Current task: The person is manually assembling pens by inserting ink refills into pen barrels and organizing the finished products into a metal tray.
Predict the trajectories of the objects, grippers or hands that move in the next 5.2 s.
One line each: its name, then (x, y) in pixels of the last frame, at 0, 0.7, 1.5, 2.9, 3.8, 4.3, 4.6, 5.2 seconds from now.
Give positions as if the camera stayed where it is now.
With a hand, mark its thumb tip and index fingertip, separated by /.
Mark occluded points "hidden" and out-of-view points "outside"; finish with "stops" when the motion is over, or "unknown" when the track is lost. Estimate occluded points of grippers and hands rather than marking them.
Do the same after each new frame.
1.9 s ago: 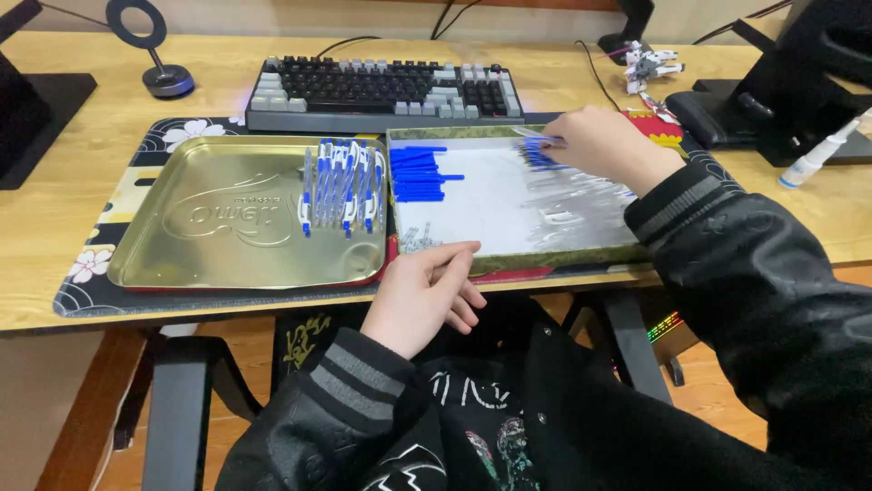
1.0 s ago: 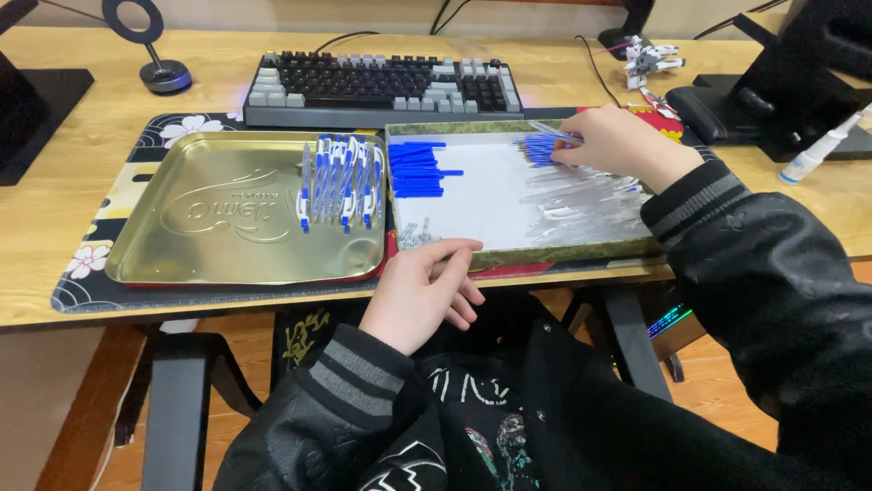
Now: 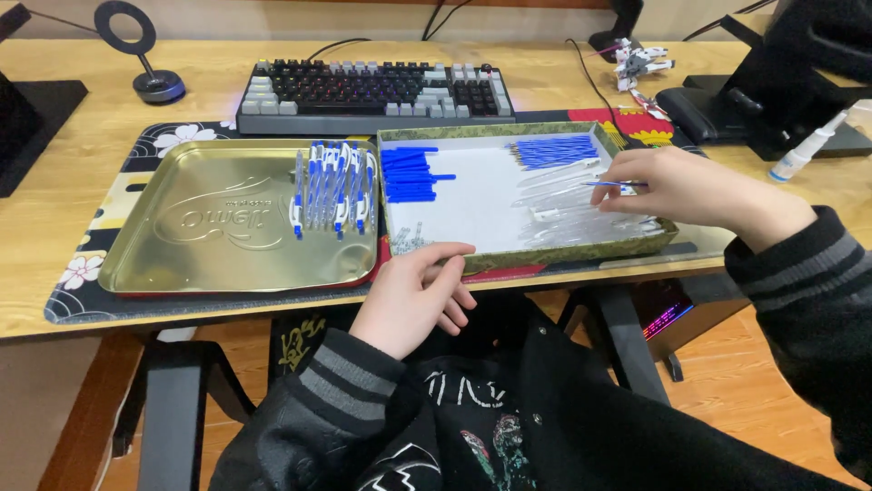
blue ink refill: (616, 184) (658, 133) (672, 142) (569, 227) (532, 233) (529, 239) (526, 227) (538, 189)
clear pen with white clip: (298, 194) (299, 175) (281, 188) (425, 237) (430, 235) (428, 236) (437, 244) (447, 253)
blue pen plunger: hidden hidden hidden (371, 247) (386, 223) (385, 218) (405, 222) (415, 212)
left hand: (460, 262)/(477, 249) (319, 200)/(315, 185) (306, 214)/(303, 210) (448, 242)/(449, 221) (439, 236)/(438, 226) (438, 234)/(436, 229) (450, 241)/(450, 237) (453, 246)/(457, 247)
right hand: (600, 209)/(596, 208) (620, 151)/(607, 157) (627, 147)/(610, 160) (538, 220)/(498, 223) (493, 225)/(463, 234) (483, 232)/(452, 235) (497, 221)/(466, 232) (510, 203)/(469, 189)

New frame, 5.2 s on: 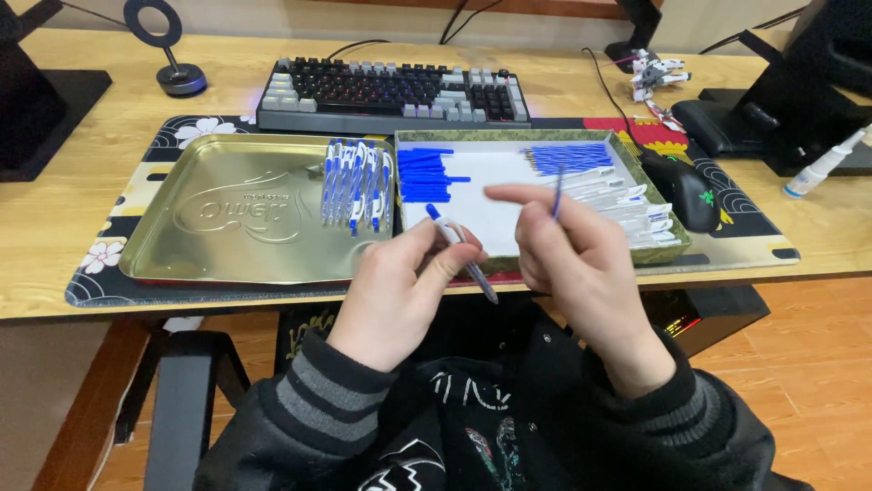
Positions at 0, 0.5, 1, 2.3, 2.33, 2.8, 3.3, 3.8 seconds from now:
blue ink refill: (557, 195) (566, 223) (668, 178) (419, 189) (419, 188) (412, 186) (488, 208) (560, 136)
clear pen with white clip: (463, 255) (489, 294) (500, 314) (493, 316) (492, 315) (484, 315) (440, 234) (497, 157)
blue pen plunger: (433, 213) (498, 254) (558, 212) (416, 208) (416, 207) (416, 202) (423, 202) (423, 202)
left hand: (470, 248)/(473, 249) (511, 300)/(488, 301) (515, 301)/(527, 315) (513, 304)/(513, 322) (512, 304)/(512, 322) (505, 303)/(505, 318) (406, 205)/(404, 175) (458, 238)/(467, 232)
right hand: (529, 208)/(489, 193) (501, 238)/(495, 242) (593, 175)/(571, 179) (435, 214)/(435, 205) (434, 213)/(434, 206) (429, 210)/(424, 200) (457, 226)/(443, 236) (487, 171)/(478, 162)

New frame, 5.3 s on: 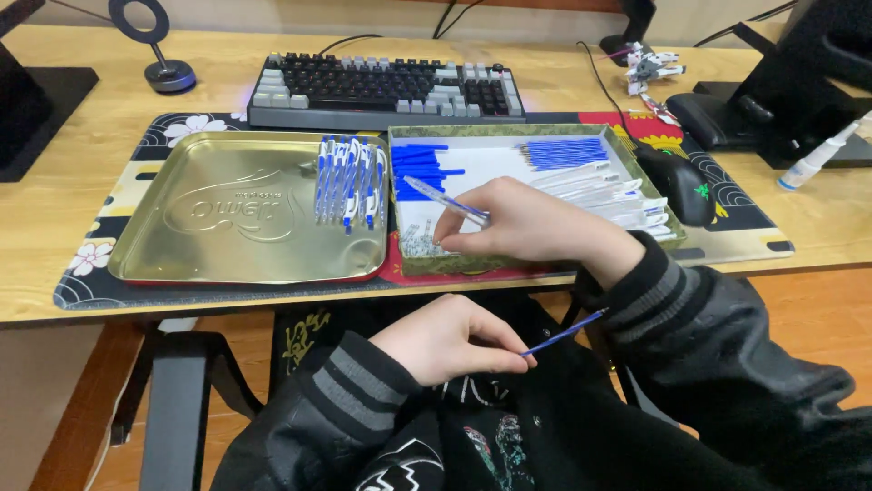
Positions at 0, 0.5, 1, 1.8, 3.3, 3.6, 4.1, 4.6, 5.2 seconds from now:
blue ink refill: (470, 210) (453, 208) (456, 196) (572, 105) (579, 147) (578, 147) (578, 151) (595, 158) (604, 158)
clear pen with white clip: (447, 202) (432, 208) (439, 192) (565, 93) (565, 134) (566, 136) (567, 143) (582, 153) (591, 154)
blue ink refill: (565, 333) (552, 306) (493, 219) (556, 123) (552, 160) (551, 161) (551, 164) hidden hidden
left hand: (525, 362)/(536, 357) (520, 344)/(529, 344) (493, 280)/(511, 281) (457, 241)/(482, 241) (454, 242)/(481, 245) (454, 244)/(480, 246) (457, 246)/(483, 250) (457, 245)/(485, 250) (462, 248)/(489, 254)
right hand: (444, 246)/(439, 245) (435, 256)/(426, 257) (436, 241)/(431, 244) (564, 123)/(565, 134) (569, 173)/(574, 163) (570, 172)/(577, 163) (572, 173)/(581, 163) (593, 181)/(594, 178) (589, 181)/(592, 188)

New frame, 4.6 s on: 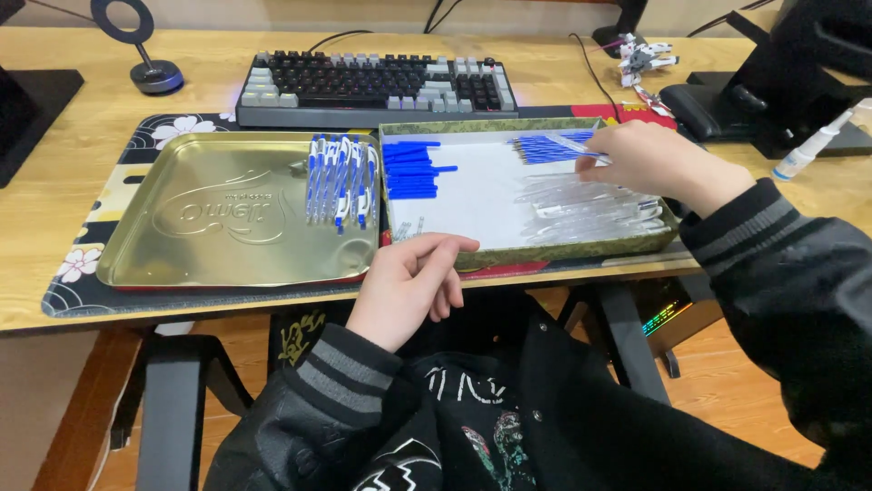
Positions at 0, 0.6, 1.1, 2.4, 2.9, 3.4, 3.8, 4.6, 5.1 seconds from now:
blue ink refill: (589, 151) (597, 151) (607, 124) (621, 167) (666, 154) (680, 174) (671, 176) (671, 182) (585, 223)
clear pen with white clip: (575, 146) (584, 147) (603, 111) hidden hidden hidden hidden hidden hidden
clear pen with white clip: (313, 179) (313, 179) (313, 179) (313, 179) (313, 179) (279, 185) (269, 195) (508, 214) (477, 252)
blue pen plunger: hidden hidden hidden hidden hidden (291, 146) (290, 155) (407, 190) (522, 225)
left hand: (449, 243)/(477, 247) (455, 245)/(481, 251) (458, 250)/(484, 253) (262, 197)/(280, 193) (346, 222)/(331, 191) (274, 228)/(271, 215) (253, 228)/(238, 215) (432, 243)/(446, 239) (476, 266)/(489, 246)
right hand: (586, 175)/(587, 171) (582, 175)/(586, 181) (589, 137)/(610, 144) (598, 189)/(601, 189) (612, 158)/(599, 173) (626, 172)/(607, 189) (619, 174)/(600, 195) (589, 179)/(566, 162) (504, 234)/(490, 234)

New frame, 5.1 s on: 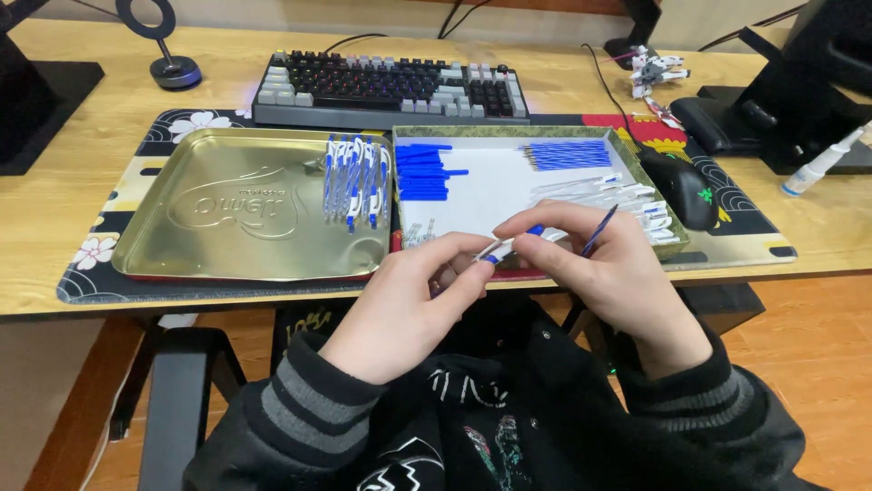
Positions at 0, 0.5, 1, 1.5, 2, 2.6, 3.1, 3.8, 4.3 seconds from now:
blue ink refill: (598, 230) (572, 219) (543, 245) (546, 223) (591, 176) (585, 202) (496, 132) (435, 138) (407, 141)
clear pen with white clip: (493, 255) (494, 254) (452, 251) (471, 248) (473, 259) (489, 296) (489, 308) (486, 314) (487, 303)
blue pen plunger: (535, 230) (523, 225) (487, 210) (452, 194) (475, 201) (516, 233) (465, 164) (430, 163) (419, 166)
left hand: (489, 269)/(502, 250) (483, 256)/(500, 263) (444, 218)/(454, 210) (474, 239)/(475, 216) (485, 251)/(483, 234) (501, 287)/(506, 278) (501, 299)/(512, 285) (498, 309)/(511, 292) (494, 289)/(503, 271)
right hand: (517, 239)/(502, 239) (519, 235)/(491, 219) (505, 237)/(475, 233) (518, 215)/(490, 222) (558, 187)/(517, 167) (525, 216)/(509, 224) (474, 167)/(463, 151) (440, 162)/(439, 156) (419, 163)/(416, 152)

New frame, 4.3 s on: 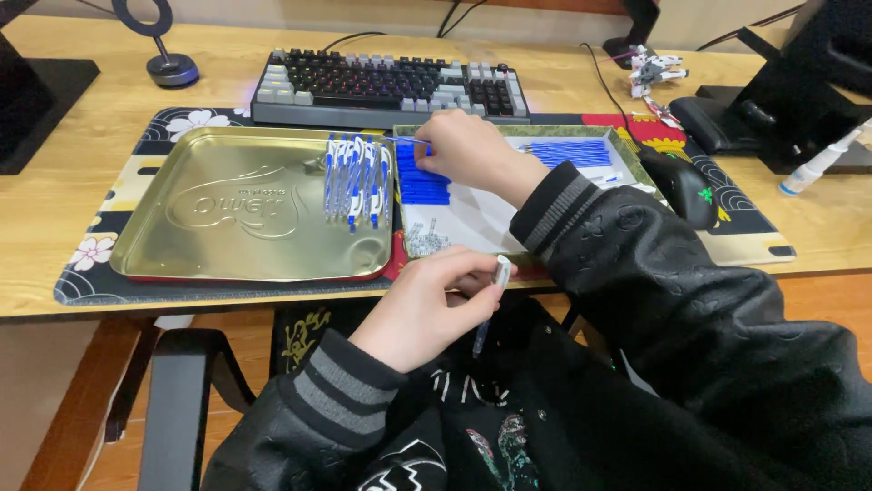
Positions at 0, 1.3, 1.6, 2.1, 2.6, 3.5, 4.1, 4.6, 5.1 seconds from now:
blue ink refill: (407, 139) (647, 57) (698, 56) (552, 137) (461, 209) (518, 157) (564, 99) (578, 136) (580, 138)
clear pen with white clip: (490, 303) (550, 99) (615, 88) (508, 95) (435, 207) (478, 125) (545, 78) (565, 125) (566, 127)
blue ink refill: hidden (512, 223) (505, 214) (546, 273) (555, 292) (450, 192) (544, 117) (555, 161) (554, 166)
left hand: (497, 289)/(506, 270) (507, 282)/(514, 278) (505, 279)/(513, 275) (522, 320)/(526, 325) (522, 330)/(533, 329) (480, 249)/(490, 249) (473, 256)/(488, 243) (471, 252)/(484, 250) (471, 256)/(482, 252)
right hand: (420, 162)/(417, 150) (558, 94)/(551, 85) (623, 62)/(590, 70) (491, 151)/(478, 171) (443, 247)/(439, 251) (460, 196)/(452, 173) (535, 120)/(536, 120) (570, 155)/(574, 151) (575, 163)/(574, 157)

